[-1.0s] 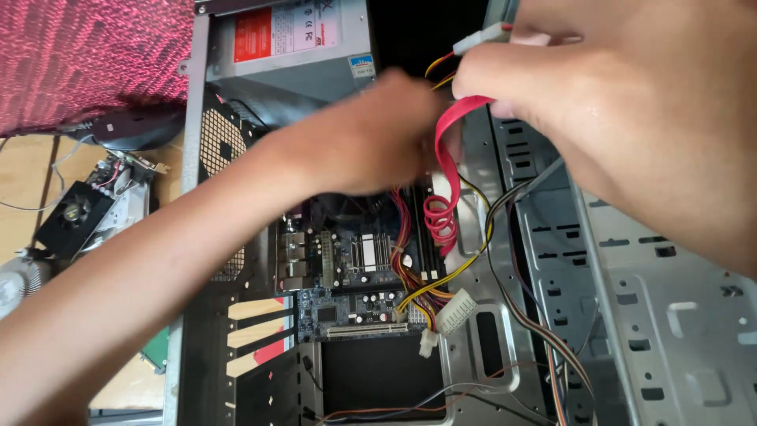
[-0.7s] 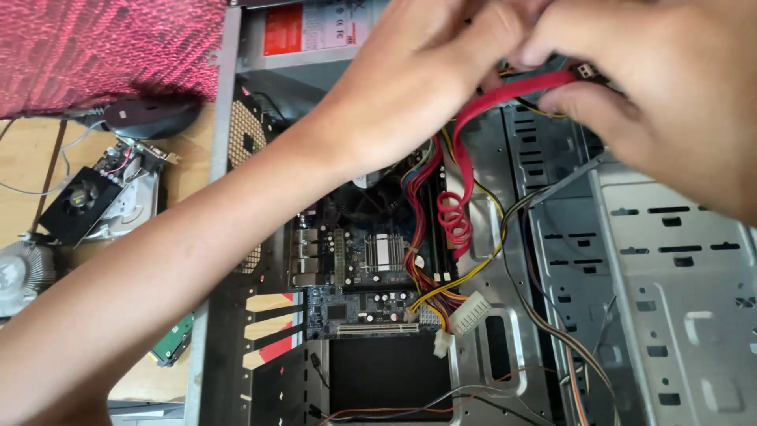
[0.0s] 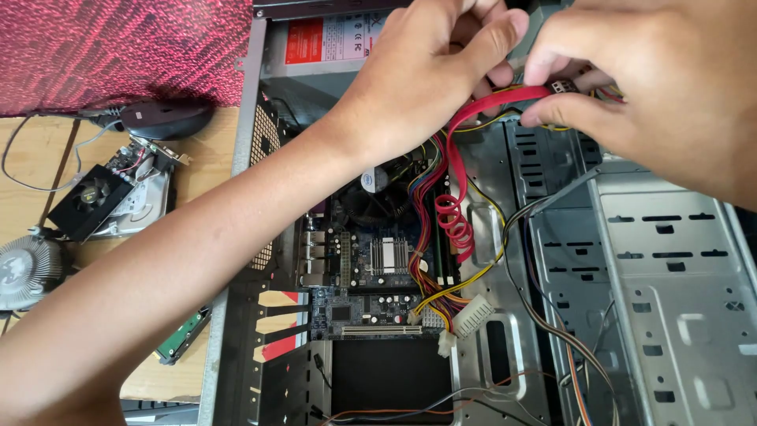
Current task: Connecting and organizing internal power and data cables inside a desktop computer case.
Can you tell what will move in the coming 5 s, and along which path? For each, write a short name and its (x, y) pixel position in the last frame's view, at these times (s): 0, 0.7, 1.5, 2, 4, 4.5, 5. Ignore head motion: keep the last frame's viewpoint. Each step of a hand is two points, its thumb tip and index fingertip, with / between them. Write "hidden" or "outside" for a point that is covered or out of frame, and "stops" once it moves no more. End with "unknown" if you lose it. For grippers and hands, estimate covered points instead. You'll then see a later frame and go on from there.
red coiled SATA data cable: (455, 189) (445, 192) (428, 210) (451, 213) (473, 180) (478, 178) (472, 190)
yellow, red and black power cable with white connectors: (597, 92) (590, 81) (584, 73) (584, 76) (564, 27) stops
left hand: (518, 20)/(506, 54) (527, 72)/(526, 56) (494, 117)/(503, 118) (458, 141)/(472, 137) (460, 103)/(482, 87) (475, 96)/(487, 90) (507, 85)/(516, 94)
right hand: (519, 114)/(544, 93) (559, 80)/(552, 56) (607, 42)/(632, 8) outside unknown

